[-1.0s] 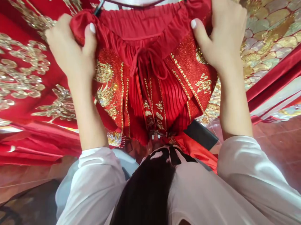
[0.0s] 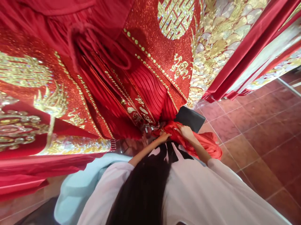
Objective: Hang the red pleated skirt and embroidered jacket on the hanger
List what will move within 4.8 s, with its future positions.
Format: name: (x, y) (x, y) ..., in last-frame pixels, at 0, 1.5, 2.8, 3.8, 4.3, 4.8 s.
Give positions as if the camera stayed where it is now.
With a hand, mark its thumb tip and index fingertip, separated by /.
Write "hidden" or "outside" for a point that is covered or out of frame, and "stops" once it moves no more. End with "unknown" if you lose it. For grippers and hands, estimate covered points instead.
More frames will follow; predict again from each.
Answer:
red gold-embroidered jacket: (193, 141) (77, 150) outside hidden outside (1, 127)

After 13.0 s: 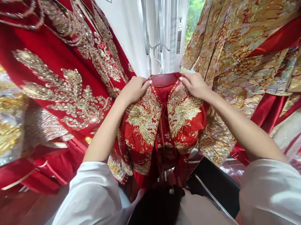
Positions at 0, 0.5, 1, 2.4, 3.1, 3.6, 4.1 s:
red gold-embroidered jacket: (164, 122) (163, 119) (165, 119) (165, 117) stops
left hand: (151, 81)/(147, 89) (145, 79)/(139, 85) (141, 82)/(134, 90) (162, 154)/(164, 153) (149, 165)/(148, 163) (156, 164)/(155, 164) (163, 164)/(161, 161)
right hand: (177, 79)/(178, 84) (178, 74)/(184, 82) (177, 76)/(184, 85) (168, 146)/(164, 146) (183, 166)/(182, 164) (173, 166)/(175, 165) (167, 165)/(170, 161)

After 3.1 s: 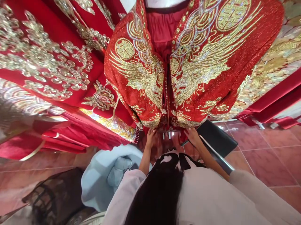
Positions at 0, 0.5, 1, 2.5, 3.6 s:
left hand: (155, 130)/(154, 129) (162, 129)/(161, 129) (170, 129)/(166, 126) (172, 129)/(168, 126) (172, 128)/(169, 127)
right hand: (188, 129)/(187, 128) (179, 130)/(180, 129) (173, 130)/(176, 126) (173, 128)/(177, 125) (171, 129)/(173, 132)

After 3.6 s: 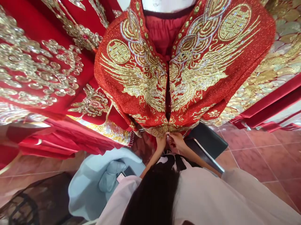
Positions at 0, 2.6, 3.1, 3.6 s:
left hand: (168, 132)/(165, 131) (169, 130)/(166, 132) (147, 136)/(145, 135) (132, 103)/(109, 88)
right hand: (167, 133)/(169, 136) (171, 75)/(177, 69) (173, 138)/(179, 138) (202, 116)/(208, 115)

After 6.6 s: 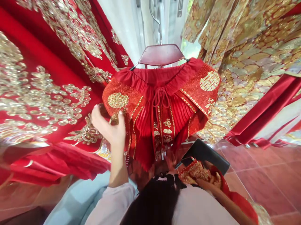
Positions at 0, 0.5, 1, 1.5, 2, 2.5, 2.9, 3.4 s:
red pleated skirt: (162, 109) (164, 114) (165, 115) (164, 120) (162, 127) (163, 120) (163, 118) (163, 121)
left hand: (122, 113)/(105, 106) (156, 111)/(155, 115) (160, 137)/(155, 141) (151, 108)/(155, 105) (159, 124)/(159, 120) (157, 123)/(160, 124) (157, 124)/(160, 126) (149, 130)/(153, 132)

